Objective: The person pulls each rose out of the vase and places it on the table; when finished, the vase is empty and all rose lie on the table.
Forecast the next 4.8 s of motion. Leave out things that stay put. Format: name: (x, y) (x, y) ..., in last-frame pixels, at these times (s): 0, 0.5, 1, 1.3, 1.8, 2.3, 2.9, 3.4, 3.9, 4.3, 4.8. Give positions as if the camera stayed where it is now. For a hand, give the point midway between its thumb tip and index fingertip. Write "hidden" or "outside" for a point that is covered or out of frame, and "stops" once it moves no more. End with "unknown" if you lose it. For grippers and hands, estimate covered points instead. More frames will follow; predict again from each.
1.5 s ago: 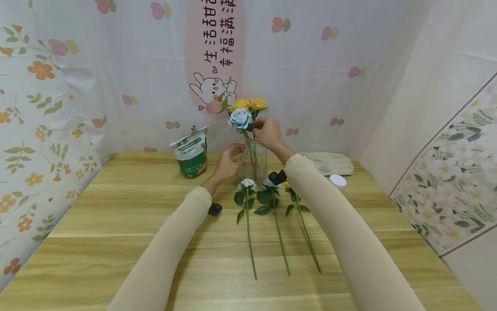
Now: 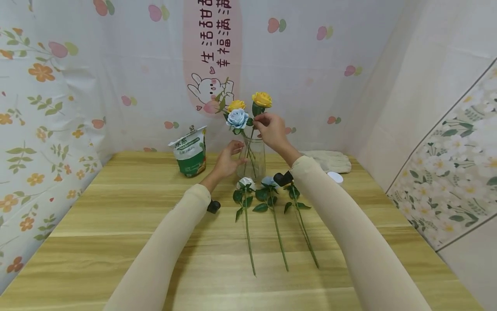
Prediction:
yellow rose: (262, 103) (269, 97) (282, 85) (282, 81) (280, 79) (290, 76) (279, 103) (261, 132) (244, 154) (237, 165) (225, 176)
left hand: (247, 152) (247, 151) (247, 150) (247, 149) (246, 149) (241, 152) (241, 161) (237, 162) (231, 158) (227, 156) (224, 152)
right hand: (256, 121) (260, 116) (271, 105) (270, 100) (268, 97) (275, 99) (267, 128) (255, 155) (239, 175) (233, 183) (223, 193)

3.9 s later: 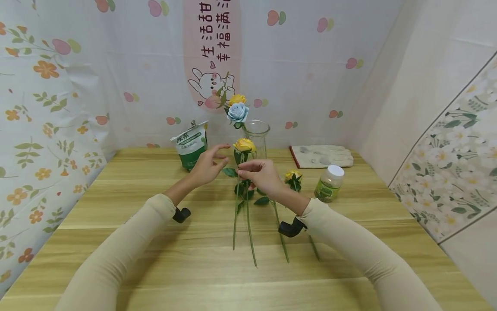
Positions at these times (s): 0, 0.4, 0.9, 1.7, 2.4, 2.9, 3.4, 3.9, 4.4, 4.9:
yellow rose: (245, 149) (238, 159) (226, 171) (226, 176) stops
left hand: (232, 153) (228, 150) (225, 147) (233, 148) (239, 142) (241, 140) (246, 141) stops
right hand: (240, 169) (234, 178) (225, 187) (222, 193) (233, 185) (246, 159) (250, 135) (249, 127) (245, 126) (244, 127)

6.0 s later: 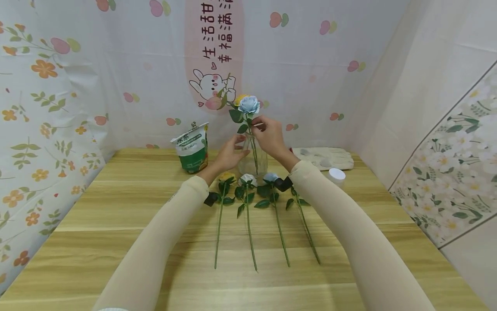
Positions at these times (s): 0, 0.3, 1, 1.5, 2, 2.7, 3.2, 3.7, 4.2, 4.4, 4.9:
light blue rose: (249, 108) (253, 106) (254, 107) (259, 104) (267, 92) (260, 85) (263, 78) (257, 93) (240, 116) (232, 126) (216, 149)
left hand: (250, 143) (250, 143) (250, 144) (249, 146) (246, 153) (235, 141) (225, 133) (216, 136) (204, 147) (199, 150) (188, 149)
right hand: (253, 124) (257, 123) (257, 124) (260, 121) (267, 109) (261, 101) (260, 97) (250, 118) (237, 140) (230, 149) (214, 169)

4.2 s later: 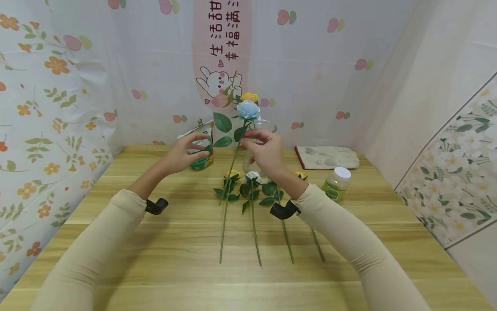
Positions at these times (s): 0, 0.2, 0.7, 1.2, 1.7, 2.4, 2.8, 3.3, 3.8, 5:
light blue rose: (248, 113) (239, 124) (222, 146) (211, 158) (200, 167) (202, 175) stops
left hand: (211, 144) (206, 147) (195, 146) (191, 150) (191, 152) (194, 155) (196, 156) (205, 156) (222, 144) (253, 145)
right hand: (244, 137) (237, 146) (221, 166) (211, 177) (201, 184) (202, 190) (205, 189) (224, 169) (242, 151) (258, 121)

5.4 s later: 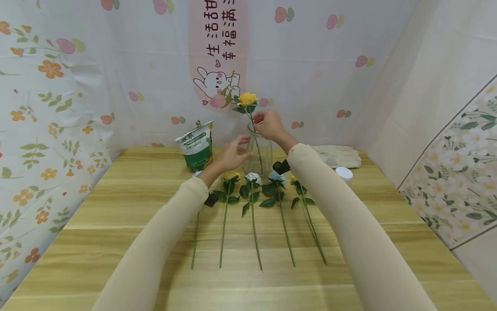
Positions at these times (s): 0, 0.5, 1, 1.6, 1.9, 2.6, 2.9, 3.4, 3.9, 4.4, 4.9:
yellow rose: (248, 101) (247, 101) (243, 102) (242, 102) (243, 102) (247, 96) (251, 87) (254, 72) (239, 69) (198, 104) (174, 144)
left hand: (254, 145) (255, 145) (254, 145) (255, 145) (254, 146) (252, 146) (240, 140) (214, 137) (189, 151) (164, 154) (148, 164)
right hand: (255, 122) (254, 125) (250, 124) (250, 125) (249, 124) (252, 119) (255, 110) (254, 96) (236, 97) (196, 136) (171, 171)

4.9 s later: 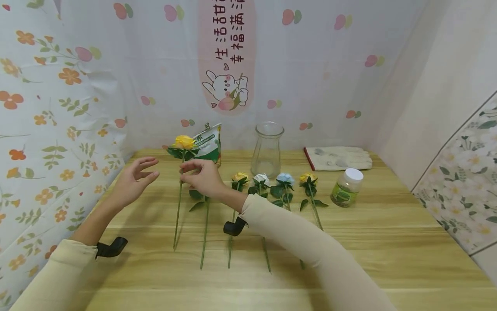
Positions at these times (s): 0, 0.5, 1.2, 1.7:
yellow rose: (184, 145) (179, 171) (176, 184) (172, 184)
right hand: (181, 172) (175, 194) (168, 207) (166, 208)

